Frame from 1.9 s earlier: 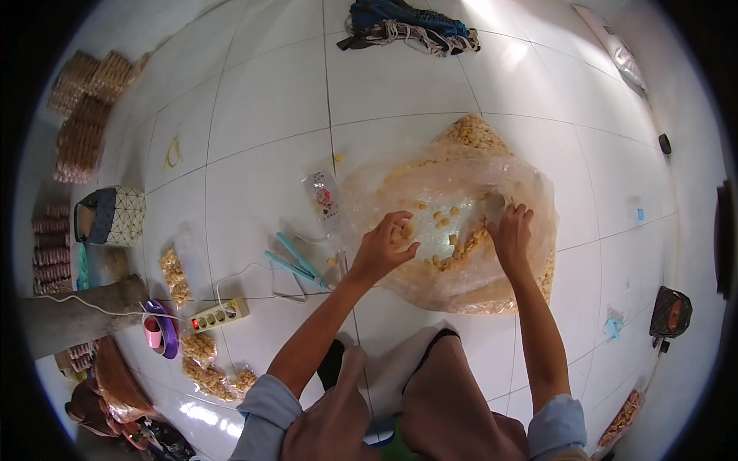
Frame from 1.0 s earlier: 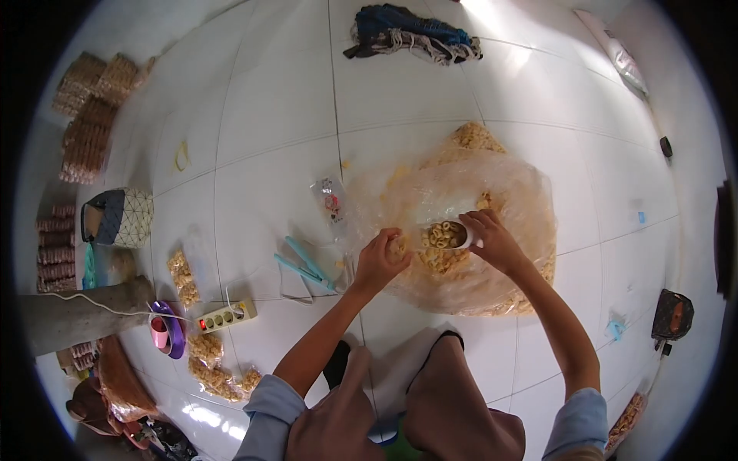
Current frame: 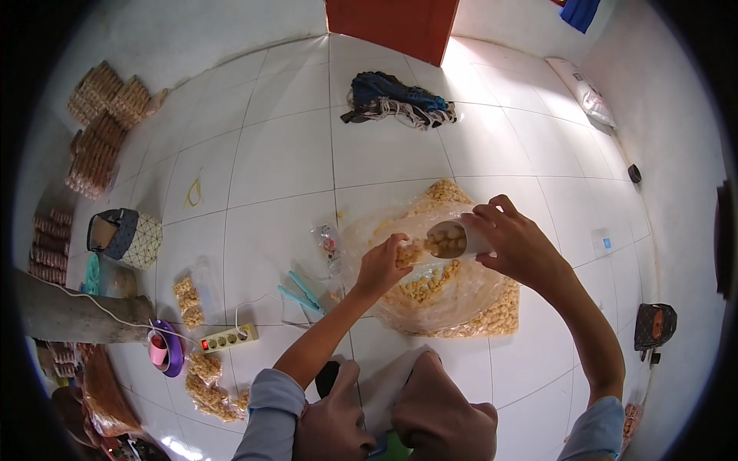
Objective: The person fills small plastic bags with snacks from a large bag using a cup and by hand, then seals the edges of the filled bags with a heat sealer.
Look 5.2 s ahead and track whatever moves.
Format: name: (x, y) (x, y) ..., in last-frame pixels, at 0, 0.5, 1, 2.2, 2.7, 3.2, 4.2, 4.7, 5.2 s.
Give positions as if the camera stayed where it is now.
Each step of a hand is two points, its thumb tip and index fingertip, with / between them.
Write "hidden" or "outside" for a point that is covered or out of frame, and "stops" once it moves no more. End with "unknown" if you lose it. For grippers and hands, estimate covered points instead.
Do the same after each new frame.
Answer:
white scoop cup: (457, 239) (445, 266) (423, 275) stops
small clear snack bag: (408, 252) (403, 250) (440, 248) (441, 287) (438, 290) (456, 272) (453, 278) (449, 289) (459, 273)
left hand: (411, 268)/(404, 241) (412, 263)/(394, 240) (449, 268)/(430, 243) (453, 258)/(446, 267) (447, 257)/(443, 261) (460, 242)/(459, 227) (457, 231)/(453, 235) (458, 245)/(456, 251) (457, 235)/(455, 239)
right hand: (482, 257)/(469, 220) (455, 281)/(459, 259) (443, 260)/(454, 225) (464, 248)/(456, 254) (456, 258)/(455, 268) (479, 240)/(474, 233) (475, 242)/(470, 244) (466, 253)/(464, 256) (480, 244)/(475, 243)

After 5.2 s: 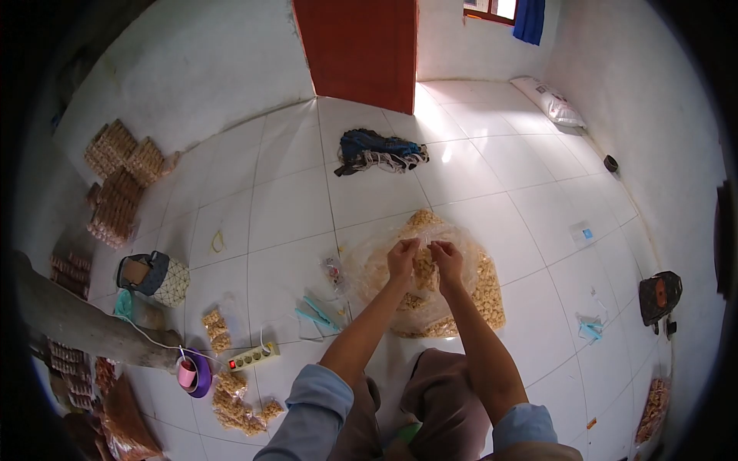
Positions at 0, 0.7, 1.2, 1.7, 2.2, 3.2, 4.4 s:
small clear snack bag: (424, 266) (266, 281) (166, 333) (246, 319) (281, 325) (280, 329) (285, 334)
light blue heat sealer: (316, 315) (316, 315) (316, 315) (316, 315) (316, 315) (314, 309) (295, 319)
left hand: (417, 239)/(418, 243) (226, 244)/(231, 239) (133, 310)/(136, 311) (237, 307)/(240, 305) (285, 324)/(283, 320) (281, 329)/(279, 325) (288, 336)/(287, 330)
right hand: (434, 242)/(432, 243) (262, 230)/(268, 228) (150, 293)/(154, 289) (239, 293)/(241, 295) (278, 303)/(280, 305) (315, 315)/(316, 308) (299, 325)/(302, 315)

